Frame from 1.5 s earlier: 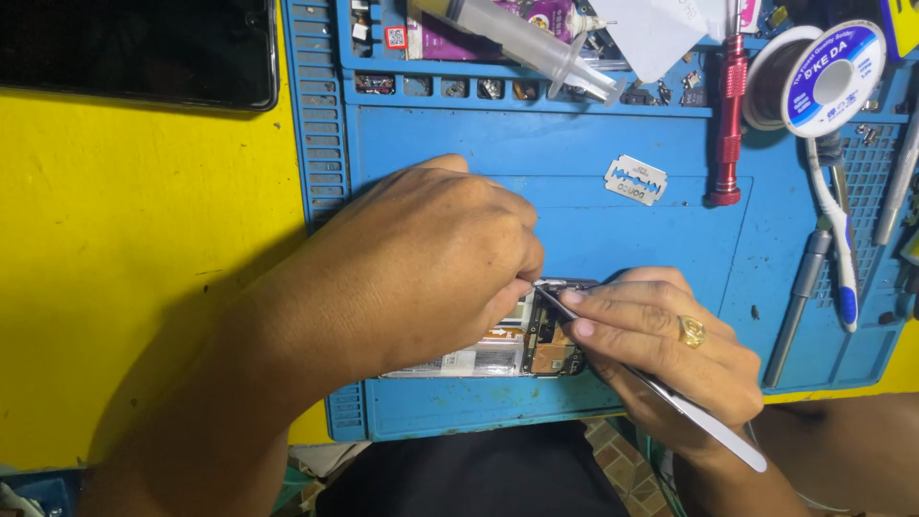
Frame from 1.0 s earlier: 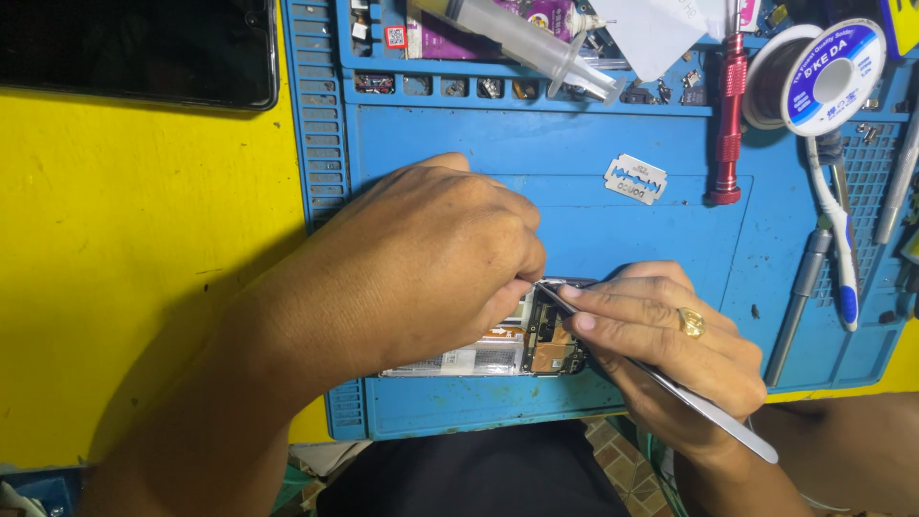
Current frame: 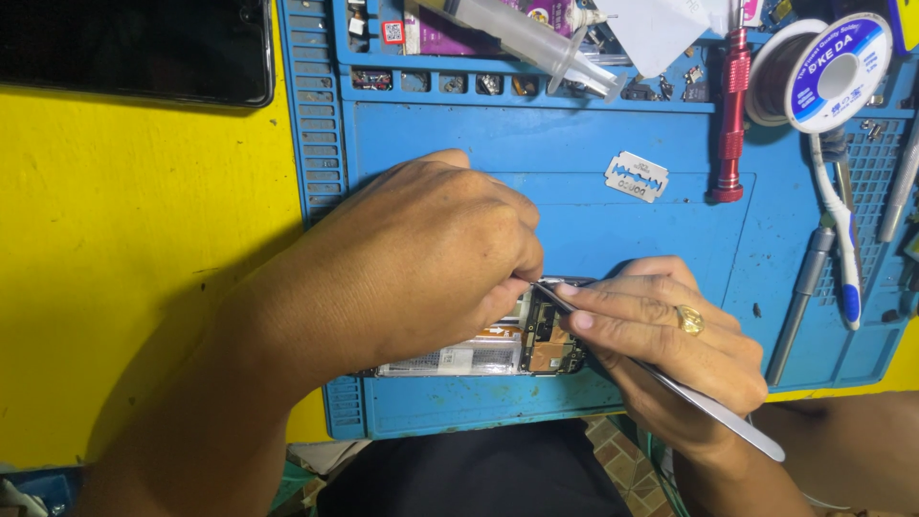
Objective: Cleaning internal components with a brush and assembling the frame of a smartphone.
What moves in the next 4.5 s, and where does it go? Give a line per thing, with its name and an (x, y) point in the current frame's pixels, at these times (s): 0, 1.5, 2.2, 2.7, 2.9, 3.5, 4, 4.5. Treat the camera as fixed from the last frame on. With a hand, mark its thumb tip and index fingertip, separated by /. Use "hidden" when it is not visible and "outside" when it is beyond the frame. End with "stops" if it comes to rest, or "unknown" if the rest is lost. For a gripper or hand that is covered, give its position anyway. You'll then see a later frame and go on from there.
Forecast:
opened smartphone frame: (478, 342) (479, 346) (466, 357) (451, 370) (451, 370) (463, 392) outside (526, 426)
metal tweezers: (661, 376) (668, 377) (702, 412) (729, 290) (735, 260) (748, 198) stops
left hand: (514, 274)/(485, 307) (523, 276)/(501, 303) (570, 309)/(543, 318) (364, 348)/(310, 365) (214, 441)/(187, 458) (378, 424)/(353, 309) outside/(541, 282) unknown
right hand: (577, 331)/(572, 326) (579, 325)/(593, 324) (601, 351)/(620, 343) unknown

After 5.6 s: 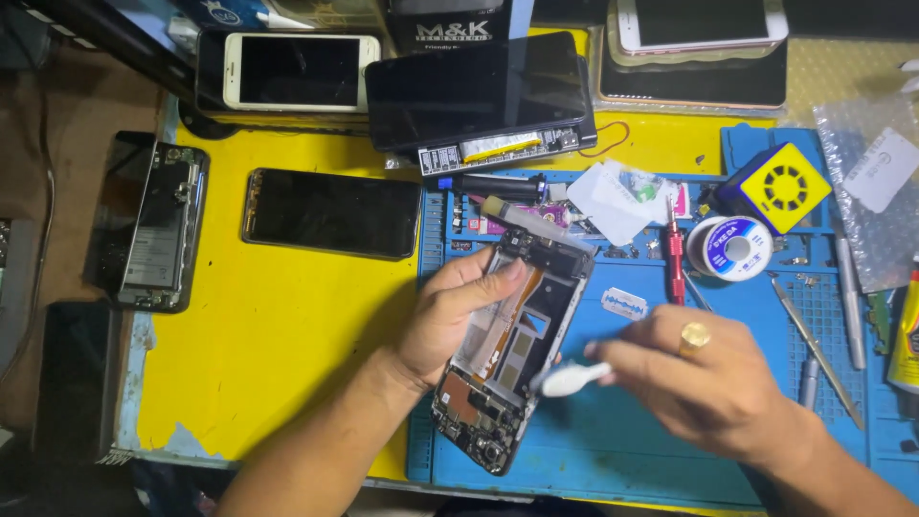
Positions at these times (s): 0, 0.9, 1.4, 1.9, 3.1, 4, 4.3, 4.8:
opened smartphone frame: (513, 349) (562, 326) (577, 373) (599, 416) (562, 410) (559, 404) stops
white and blue toothbrush: (610, 372) (854, 244) stops
slim silver blade tool: (850, 299) (850, 299) (883, 333) outside (643, 465) (618, 430) (621, 428) (611, 428)
left hand: (517, 269)/(541, 261) (525, 293)/(549, 288) (516, 360)/(535, 340) (565, 420)/(592, 400) (555, 418)/(574, 409) (554, 409)/(573, 404) stops
right hand: (616, 354)/(602, 331) (854, 369)/(853, 376) (870, 350)/(870, 333) (906, 356)/outside (615, 482)/(623, 470) (615, 468)/(622, 450) (618, 474)/(620, 452) (613, 463)/(612, 449)

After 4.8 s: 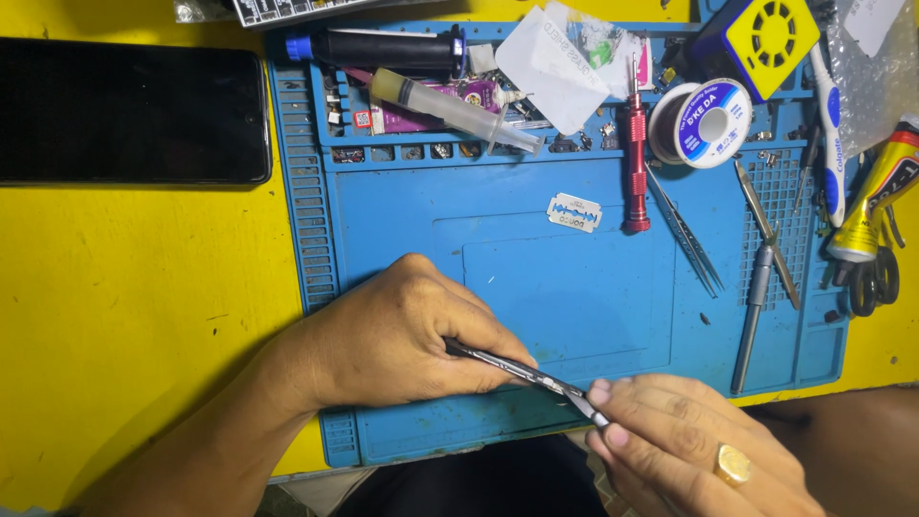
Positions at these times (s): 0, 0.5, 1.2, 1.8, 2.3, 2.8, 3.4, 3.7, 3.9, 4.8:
opened smartphone frame: (526, 373) (528, 355) (531, 351) (528, 353) stops
slim silver blade tool: (620, 442) (667, 442) (698, 437) (684, 437) (687, 458) (675, 452) (670, 448) (668, 449) (672, 448) (679, 449)
left hand: (518, 377)/(539, 368) (520, 355)/(535, 348) (521, 350)/(537, 342) (524, 358)/(539, 347) (522, 365)/(537, 354) stops
right hand: (592, 435)/(593, 423) (607, 417)/(609, 398) (606, 410)/(621, 396) (595, 412)/(611, 400) (603, 435)/(602, 423) (601, 430)/(609, 409) (593, 420)/(605, 409) stops

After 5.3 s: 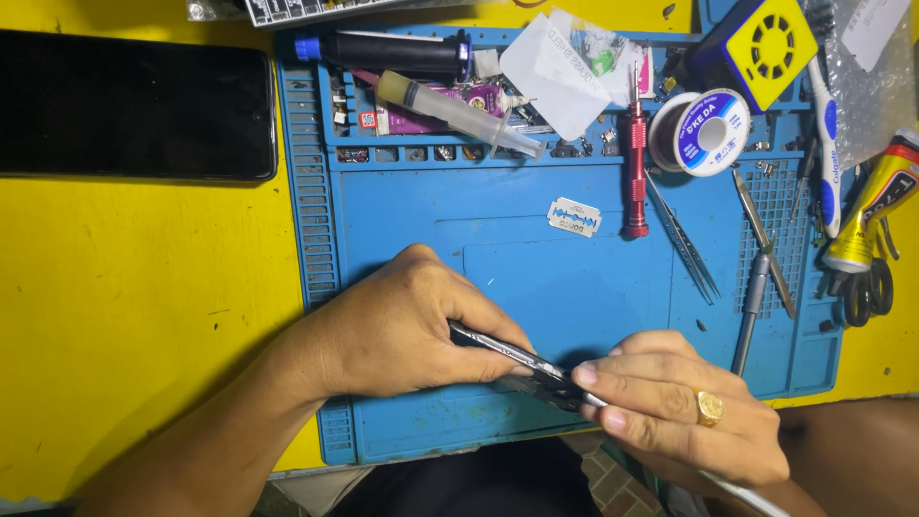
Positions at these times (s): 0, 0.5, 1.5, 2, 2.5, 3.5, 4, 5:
slim silver blade tool: (675, 455) (680, 463) (674, 456) (679, 457) (673, 456) (674, 473) (687, 481) (706, 465)
right hand: (591, 428)/(598, 414) (589, 431)/(599, 423) (620, 454)/(595, 440) (595, 443)/(597, 435) (596, 445)/(592, 431) (596, 450)/(596, 432) (603, 456)/(605, 437) (634, 453)/(618, 440)

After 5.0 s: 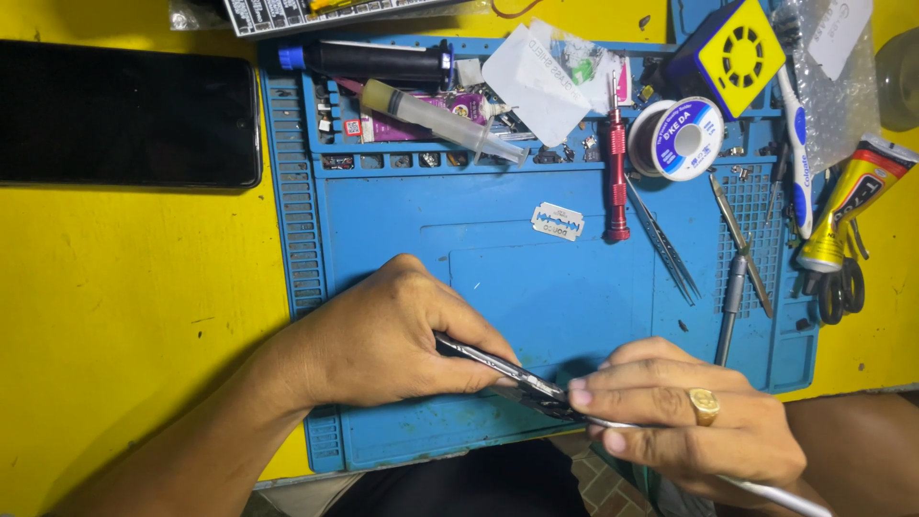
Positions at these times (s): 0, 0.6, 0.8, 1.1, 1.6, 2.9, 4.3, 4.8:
opened smartphone frame: (510, 373) (510, 373) (510, 374) (509, 374) (509, 375) (512, 377) (527, 383) (546, 372)
white and blue toothbrush: (797, 126) (797, 126) (797, 126) (797, 126) (797, 126) (797, 126) (797, 126) (807, 111)
slim silver blade tool: (682, 458) (682, 455) (681, 458) (680, 458) (670, 458) (675, 473) hidden (701, 250)
left hand: (503, 376)/(519, 368) (503, 377)/(520, 368) (504, 378)/(519, 366) (504, 377)/(518, 369) (504, 377)/(518, 369) (498, 375)/(515, 368) (498, 381)/(516, 371) (516, 393)/(532, 371)
right hand: (613, 448)/(599, 435) (608, 446)/(594, 433) (597, 445)/(594, 433) (602, 449)/(594, 436) (595, 448)/(592, 437) (603, 453)/(601, 444) (761, 305)/(782, 349) (808, 199)/(826, 174)

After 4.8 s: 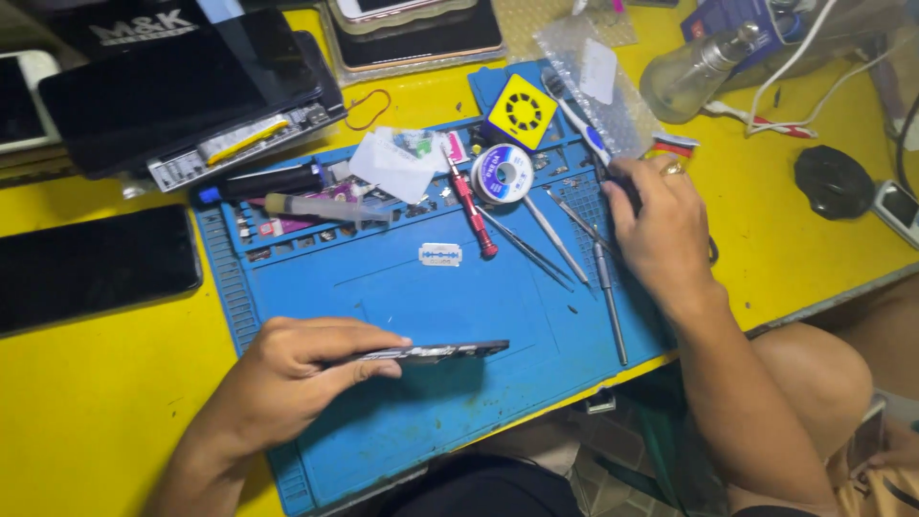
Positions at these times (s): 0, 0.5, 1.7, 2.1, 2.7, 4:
opened smartphone frame: (416, 353) (388, 406) (407, 397) (372, 367) (367, 357) (268, 342)
white and blue toothbrush: (586, 132) (608, 142) (433, 425) (477, 389) (436, 409) (386, 409)
left hand: (395, 373)/(408, 356) (383, 425)/(381, 407) (397, 422)/(388, 409) (361, 407)/(353, 370) (358, 420)/(347, 370) (223, 337)/(260, 270)
right hand: (611, 188)/(614, 168) (632, 175)/(626, 131) (453, 414)/(436, 395) (492, 393)/(472, 366) (438, 428)/(417, 393) (399, 449)/(374, 396)

